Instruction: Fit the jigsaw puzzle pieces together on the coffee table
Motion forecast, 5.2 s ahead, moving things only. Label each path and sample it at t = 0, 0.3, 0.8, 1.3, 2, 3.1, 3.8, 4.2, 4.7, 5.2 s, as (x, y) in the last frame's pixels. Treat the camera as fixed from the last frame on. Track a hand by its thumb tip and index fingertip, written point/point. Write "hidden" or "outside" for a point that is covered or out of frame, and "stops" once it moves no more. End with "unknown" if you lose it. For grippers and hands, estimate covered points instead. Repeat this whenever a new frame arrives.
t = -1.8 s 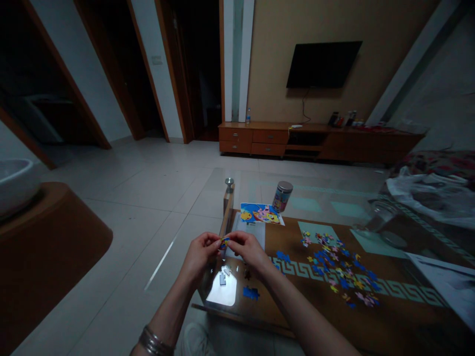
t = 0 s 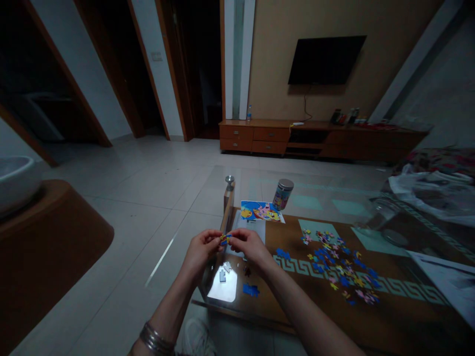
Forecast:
yellow and blue puzzle piece: (226, 236) (227, 238) (228, 243) (227, 244) (227, 243) (225, 242) (227, 238) (227, 240) (227, 243) (226, 247)
left hand: (224, 238)/(222, 236) (227, 240)/(224, 239) (224, 238)/(226, 242) (226, 241)/(225, 242) (223, 239)/(225, 242) (226, 245)/(222, 242) (224, 241)/(221, 238) (228, 243)/(227, 241) (228, 246)/(227, 248) (229, 248)/(224, 253)
right hand: (228, 241)/(226, 239) (228, 242)/(226, 239) (231, 243)/(227, 245) (229, 242)/(227, 248) (228, 239)/(227, 247) (227, 246)/(227, 246) (228, 236)/(229, 238) (228, 239)/(229, 242) (228, 243)/(231, 244) (227, 246)/(229, 252)

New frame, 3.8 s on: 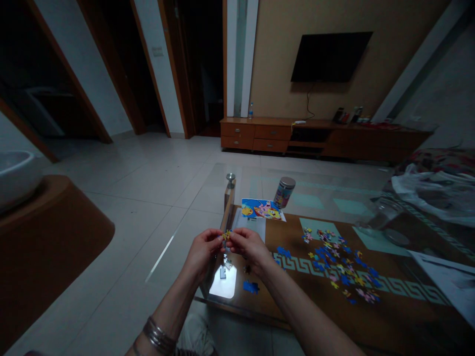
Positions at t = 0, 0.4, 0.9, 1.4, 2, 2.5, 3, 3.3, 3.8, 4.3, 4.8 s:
yellow and blue puzzle piece: (228, 235) (227, 237) (228, 241) (227, 244) (228, 245) (229, 237) (228, 237) (232, 239) stops
left hand: (225, 238)/(222, 235) (229, 240)/(228, 238) (229, 244)/(228, 245) (230, 246)/(225, 250) (230, 245)/(226, 251) (227, 239)/(225, 238) (225, 240)/(221, 238) (235, 249)/(228, 247) (234, 245)/(232, 251) (234, 245)/(229, 248) (233, 243)/(227, 249)
right hand: (229, 233)/(230, 235) (229, 237)/(230, 239) (229, 240)/(232, 242) (228, 244)/(229, 249) (228, 244)/(230, 248) (234, 233)/(232, 242) (231, 235)/(231, 242) (235, 234)/(235, 240) (234, 237)/(234, 242) (232, 239)/(232, 244) (231, 245)/(231, 245)

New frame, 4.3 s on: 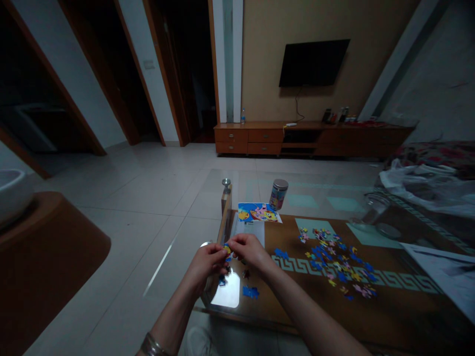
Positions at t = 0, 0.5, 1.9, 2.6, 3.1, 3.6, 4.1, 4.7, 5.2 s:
yellow and blue puzzle piece: (228, 247) (227, 246) (228, 245) (228, 245) (228, 242) (233, 239) (229, 243) stops
left hand: (231, 250)/(226, 253) (230, 248)/(224, 255) (231, 253)/(227, 250) (230, 251)/(226, 251) (229, 248)/(225, 249) (228, 246)/(224, 248) (219, 244)/(220, 241) (223, 245)/(220, 244) (227, 246)/(222, 244)
right hand: (229, 245)/(229, 249) (228, 250)/(229, 250) (231, 242)/(230, 246) (232, 243)/(232, 247) (232, 241)/(231, 247) (234, 236)/(233, 243) (231, 245)/(229, 242) stops

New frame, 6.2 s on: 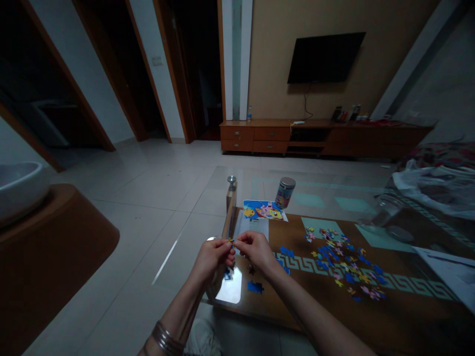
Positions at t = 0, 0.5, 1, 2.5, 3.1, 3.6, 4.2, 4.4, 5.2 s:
left hand: (235, 243)/(235, 247) (237, 242)/(234, 246) (232, 235)/(233, 243) (230, 237)/(232, 240) (235, 241)/(231, 243) (235, 239)/(232, 245) (234, 238)/(235, 241) (235, 240)/(234, 242) (222, 234)/(222, 233)

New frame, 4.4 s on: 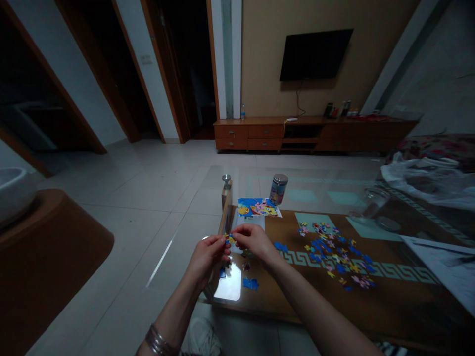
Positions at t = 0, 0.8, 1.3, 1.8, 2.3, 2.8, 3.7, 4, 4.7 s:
yellow and blue puzzle piece: (232, 239) (229, 241) (227, 243) (227, 243) (227, 243) (227, 243) (227, 245) (228, 246) (257, 269)
left hand: (229, 238)/(228, 240) (215, 232)/(216, 232) (211, 233)/(211, 231) (210, 234)/(210, 231) (211, 234)/(211, 232) (212, 234)/(212, 232) (218, 237)/(218, 234) (223, 240)/(222, 237) (256, 265)/(250, 268)
right hand: (233, 236)/(231, 236) (236, 238)/(232, 238) (251, 225)/(246, 225) (267, 221)/(264, 221) (264, 243)/(259, 239) (264, 247)/(259, 242) (231, 246)/(231, 243) (234, 249)/(231, 247) (256, 272)/(256, 272)

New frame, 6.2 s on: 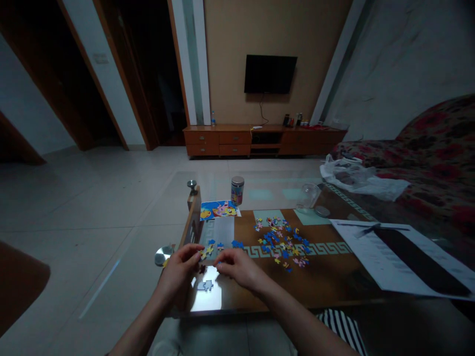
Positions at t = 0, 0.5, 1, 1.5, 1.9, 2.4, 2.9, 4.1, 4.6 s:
yellow and blue puzzle piece: (215, 264) (226, 271) (226, 289) stops
left hand: (203, 253)/(202, 250) (192, 250)/(194, 249) (183, 253)/(189, 248) (197, 296)/(207, 283) (193, 294)/(201, 287) (195, 290)/(204, 285) (197, 290)/(205, 287) unknown
right hand: (220, 271)/(215, 273) (229, 274)/(225, 275) (232, 274)/(225, 276) (247, 271)/(242, 272) (245, 278)/(240, 276) (214, 289)/(208, 284) (213, 287)/(206, 284) (239, 248)/(235, 244) (242, 253)/(238, 248)

